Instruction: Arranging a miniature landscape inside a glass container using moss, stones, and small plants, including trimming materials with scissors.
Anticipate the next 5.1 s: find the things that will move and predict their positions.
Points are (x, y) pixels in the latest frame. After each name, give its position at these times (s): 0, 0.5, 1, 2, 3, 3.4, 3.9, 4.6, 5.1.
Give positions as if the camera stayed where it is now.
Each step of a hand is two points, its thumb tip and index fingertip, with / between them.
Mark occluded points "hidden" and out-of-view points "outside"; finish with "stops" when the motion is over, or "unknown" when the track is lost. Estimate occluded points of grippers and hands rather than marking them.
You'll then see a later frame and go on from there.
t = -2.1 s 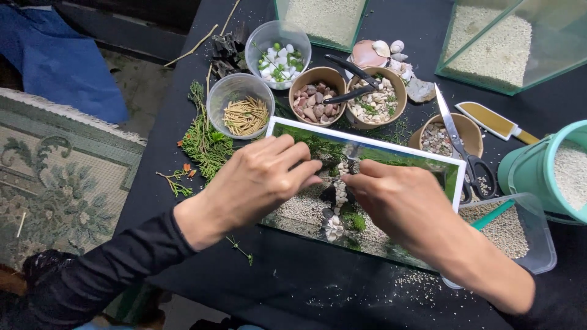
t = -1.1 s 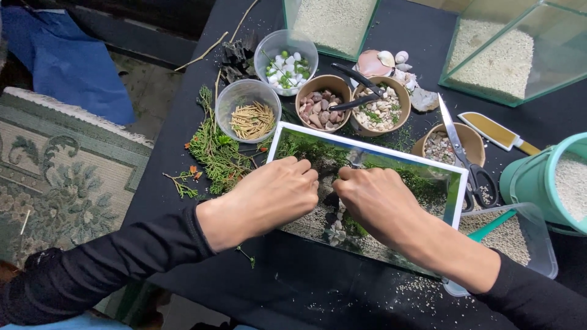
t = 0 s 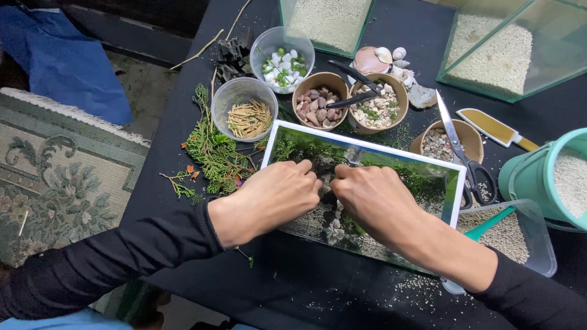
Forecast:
left hand: (302, 186)/(302, 190) (299, 185)/(295, 192) (300, 186)/(296, 192) (299, 185)/(295, 192) (298, 172)/(305, 172) (299, 173)/(304, 171) (284, 155)/(297, 134) (198, 149)/(200, 137) (196, 127)/(193, 121)
right hand: (352, 190)/(346, 195) (351, 189)/(344, 196) (352, 188)/(344, 198) (348, 188)/(345, 198) (337, 203)/(341, 208) (337, 208)/(339, 212) (336, 196)/(339, 210) (384, 108)/(379, 104) (360, 97)/(359, 92)

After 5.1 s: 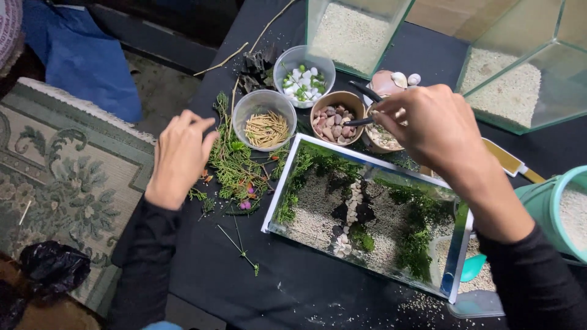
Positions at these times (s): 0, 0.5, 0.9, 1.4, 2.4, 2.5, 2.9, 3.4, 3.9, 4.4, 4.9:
black-handled scissors: (488, 193) (488, 193) (488, 193) (488, 193) (470, 178) (470, 176) (517, 160) (449, 147) (435, 142) (432, 148) (431, 152)
small dark green conifer sprig: (221, 104) (226, 103) (220, 91) (308, 96) (377, 118) (377, 119) (375, 119) (376, 118) (374, 118) (374, 122) (373, 125)
left hand: (216, 134)/(213, 127) (215, 122)/(214, 129) (207, 110)/(205, 114) (284, 113)/(276, 106) (339, 126)/(344, 111) (338, 125)/(345, 110) (340, 120)/(345, 106) (338, 121)/(343, 110) (339, 123)/(343, 111) (335, 126)/(344, 111) (334, 127)/(344, 112)
right hand: (379, 119)/(377, 115) (354, 120)/(352, 118) (357, 123)/(353, 122) (331, 138)/(336, 85) (479, 225)/(475, 171) (483, 220)/(476, 170) (518, 201)/(523, 165) (453, 206)/(453, 151) (440, 192)/(437, 143) (441, 194)/(435, 148) (443, 197)/(437, 151)

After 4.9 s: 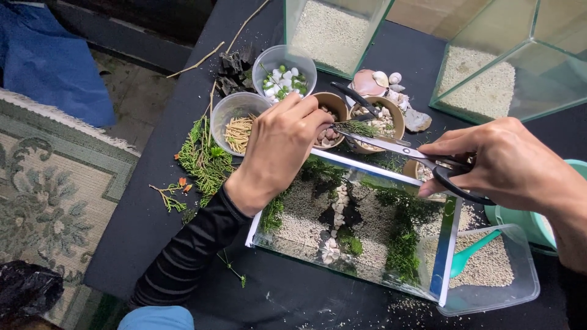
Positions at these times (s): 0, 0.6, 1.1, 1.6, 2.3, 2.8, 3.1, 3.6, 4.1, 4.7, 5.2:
black-handled scissors: (415, 154) (415, 157) (407, 146) (407, 151) (424, 150) (449, 142) (429, 144) (421, 145) (426, 149) (435, 137) (440, 143)
small dark green conifer sprig: (357, 128) (356, 127) (358, 123) (360, 124) (358, 116) (359, 116) (359, 118) (359, 122) (358, 125) (358, 123) (357, 114)
right hand: (429, 198)/(421, 151) (423, 204)/(419, 159) (409, 193)/(409, 150) (435, 179)/(405, 159) (429, 186)/(430, 153) (452, 196)/(461, 147) (433, 191)/(425, 149) (425, 188)/(412, 146) (432, 192)/(421, 164) (432, 183)/(431, 145) (439, 186)/(427, 158)

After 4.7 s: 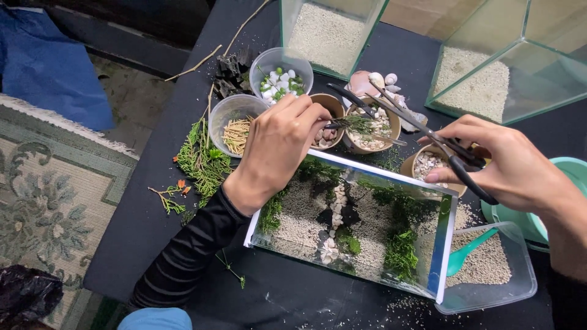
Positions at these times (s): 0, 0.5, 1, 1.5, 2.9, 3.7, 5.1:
black-handled scissors: (431, 136) (436, 142) (408, 142) (408, 141) (419, 146) (422, 152) (415, 149)
right hand: (429, 182)/(427, 144) (436, 184)/(424, 158) (406, 179)/(392, 153) (407, 178)/(395, 153) (425, 188)/(412, 147) (432, 194)/(418, 157) (424, 191)/(409, 159)

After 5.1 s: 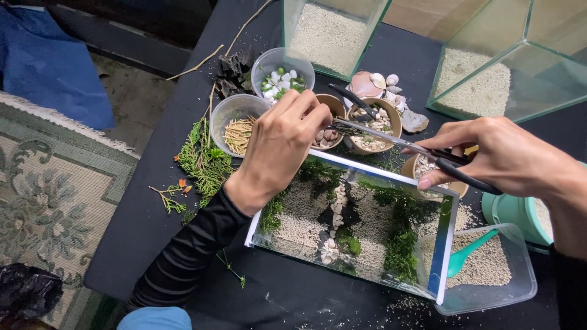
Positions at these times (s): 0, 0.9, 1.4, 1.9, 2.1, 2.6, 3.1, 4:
black-handled scissors: (417, 148) (417, 153) (412, 151) (411, 149) (411, 152) (411, 152) (428, 130) (434, 145)
right hand: (426, 191)/(411, 159) (424, 198)/(417, 163) (423, 197)/(414, 158) (415, 194)/(406, 156) (418, 198)/(412, 157) (427, 181)/(417, 163) (423, 181)/(435, 132) (438, 195)/(432, 147)

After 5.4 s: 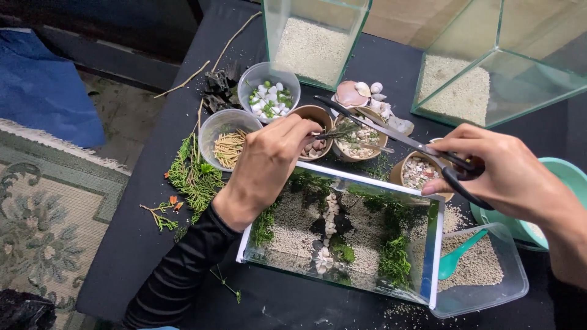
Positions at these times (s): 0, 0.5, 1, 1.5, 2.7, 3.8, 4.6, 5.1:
black-handled scissors: (427, 149) (435, 149) (418, 152) (411, 153) (415, 152) (411, 158) (423, 146) (407, 144)
right hand: (428, 196)/(426, 151) (435, 200)/(433, 146) (423, 199)/(420, 160) (418, 196)/(406, 158) (422, 197)/(412, 158) (416, 199)/(403, 162) (425, 197)/(420, 144) (406, 191)/(397, 143)

